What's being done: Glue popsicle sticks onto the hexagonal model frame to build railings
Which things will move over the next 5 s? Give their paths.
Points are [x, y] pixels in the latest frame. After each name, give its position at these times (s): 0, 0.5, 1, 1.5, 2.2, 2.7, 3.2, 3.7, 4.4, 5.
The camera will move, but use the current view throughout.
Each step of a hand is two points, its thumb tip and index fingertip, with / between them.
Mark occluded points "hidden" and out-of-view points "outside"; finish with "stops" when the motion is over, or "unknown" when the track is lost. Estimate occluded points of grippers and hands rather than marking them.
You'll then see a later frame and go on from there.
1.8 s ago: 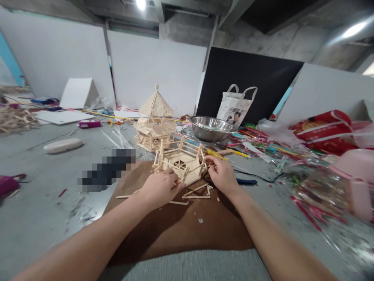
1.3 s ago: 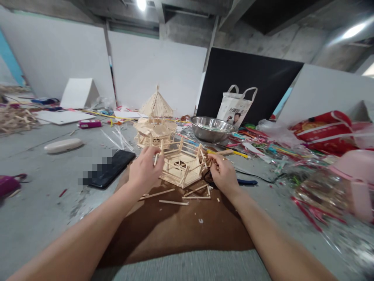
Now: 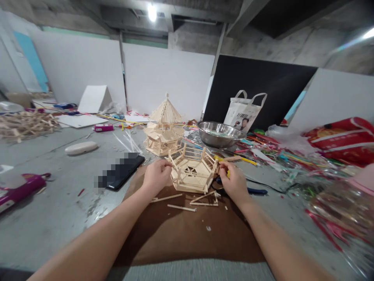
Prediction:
wooden pavilion model with pointed roof: [165, 129] [165, 129] [165, 129] [165, 129] [165, 129] [165, 129] [165, 129] [166, 126] [170, 122] [170, 119]
left hand: [167, 167]/[172, 167] [168, 162]/[167, 173] [170, 165]/[173, 169] [167, 165]/[170, 163] [172, 171]/[177, 166] [162, 158]/[164, 153] [160, 148]/[158, 147] [162, 151]/[161, 149] [168, 140]/[165, 141] [165, 128]/[162, 129]
right hand: [223, 169]/[219, 164] [219, 171]/[217, 177] [220, 175]/[219, 183] [215, 176]/[214, 179] [227, 164]/[225, 165] [218, 182]/[215, 180] stops

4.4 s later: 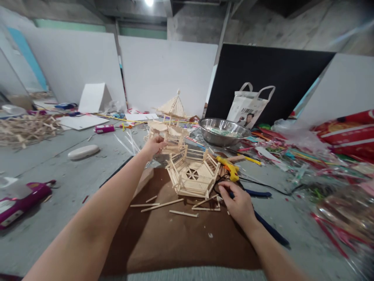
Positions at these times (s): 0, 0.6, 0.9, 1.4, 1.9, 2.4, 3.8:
wooden pavilion model with pointed roof: [170, 124] [169, 121] [169, 121] [164, 120] [159, 119] stops
left hand: [168, 143]/[165, 143] [165, 130]/[162, 131] [163, 130]/[160, 129] [161, 129]/[158, 128] [161, 129]/[158, 129] [161, 131]/[160, 132] [157, 132]/[157, 133]

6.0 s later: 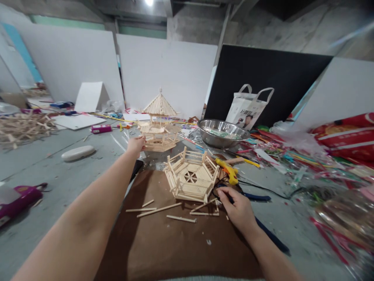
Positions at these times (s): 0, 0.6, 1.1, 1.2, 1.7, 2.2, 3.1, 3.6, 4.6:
short wooden stick: [204, 214] [204, 214] [200, 214] [200, 214] [211, 203] [191, 178] [188, 176] [191, 179] [191, 178]
right hand: [220, 192]/[217, 192] [220, 191]/[217, 192] [209, 214]/[208, 213] [209, 217]/[209, 215] [215, 203]/[213, 204] [201, 178]/[202, 179] [198, 181]/[198, 179] [203, 184]/[202, 182] [206, 183]/[202, 181]

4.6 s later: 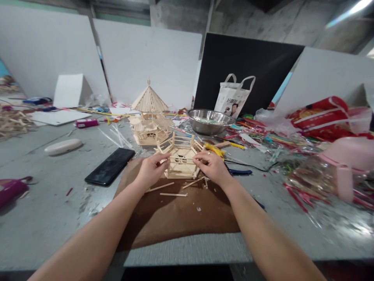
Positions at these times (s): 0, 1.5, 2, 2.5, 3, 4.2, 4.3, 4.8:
short wooden stick: [182, 158] [182, 159] [182, 159] [182, 160] [182, 159] [178, 201] stops
long wooden stick: [158, 187] [158, 187] [158, 187] [158, 187] [158, 187] [165, 187] [165, 188] [178, 174]
left hand: [169, 161]/[170, 156] [168, 162]/[170, 156] [171, 159]/[171, 157] [171, 159]/[171, 155] [170, 161]/[171, 155] [158, 184]/[159, 189] [157, 186]/[159, 190] [169, 178]/[172, 181]
right hand: [195, 160]/[192, 159] [196, 160]/[192, 159] [195, 161]/[193, 159] [195, 161]/[193, 160] [194, 160]/[192, 160] [193, 204]/[193, 199] [193, 200]/[192, 199] [183, 175]/[182, 170]

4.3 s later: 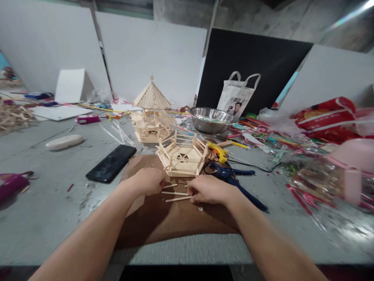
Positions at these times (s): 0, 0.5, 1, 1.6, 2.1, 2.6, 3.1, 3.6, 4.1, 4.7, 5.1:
long wooden stick: [167, 187] [181, 173] [183, 164] [184, 158] [172, 188] [180, 181] [183, 188] stops
short wooden stick: hidden hidden hidden hidden [137, 188] [137, 195] [179, 168] [185, 156] [185, 155] [184, 157] [186, 158]
left hand: [159, 184]/[161, 189] [172, 177]/[174, 179] [174, 167]/[174, 169] [171, 161]/[173, 152] [148, 177]/[147, 178] [146, 184]/[147, 186] [174, 163]/[169, 162] [175, 162]/[175, 151] [176, 161]/[177, 155] stops
right hand: [195, 200]/[194, 198] [186, 174]/[185, 168] [195, 162]/[193, 162] [199, 158]/[198, 157] [190, 183]/[191, 186] [194, 186]/[195, 187] [183, 175]/[183, 171] [197, 158]/[194, 157] [193, 159]/[190, 158] [191, 158]/[188, 157] [193, 160]/[194, 153]

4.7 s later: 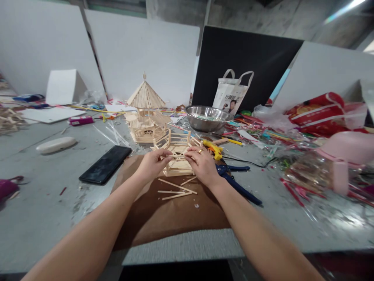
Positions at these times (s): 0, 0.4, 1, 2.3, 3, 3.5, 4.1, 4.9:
short wooden stick: [171, 192] [171, 192] [171, 192] [171, 192] [177, 191] [181, 190] [202, 175] [202, 195]
short wooden stick: [177, 196] [177, 196] [177, 196] [177, 196] [175, 196] [180, 192] [200, 178] [190, 202]
short wooden stick: [179, 155] [181, 156] [181, 155] [176, 189] [180, 189] [182, 189] [205, 177] [196, 195]
left hand: [172, 157]/[172, 156] [171, 157]/[172, 156] [171, 157]/[171, 155] [160, 151]/[160, 148] [178, 180]/[178, 184] [178, 181]/[183, 178] [165, 167]/[164, 168] [171, 179]/[176, 180]
right hand: [186, 157]/[183, 156] [188, 158]/[189, 151] [191, 156]/[190, 155] [187, 189]/[188, 190] [184, 202]/[185, 198] [190, 200]/[189, 197] [209, 183]/[207, 186] [196, 176]/[195, 176]

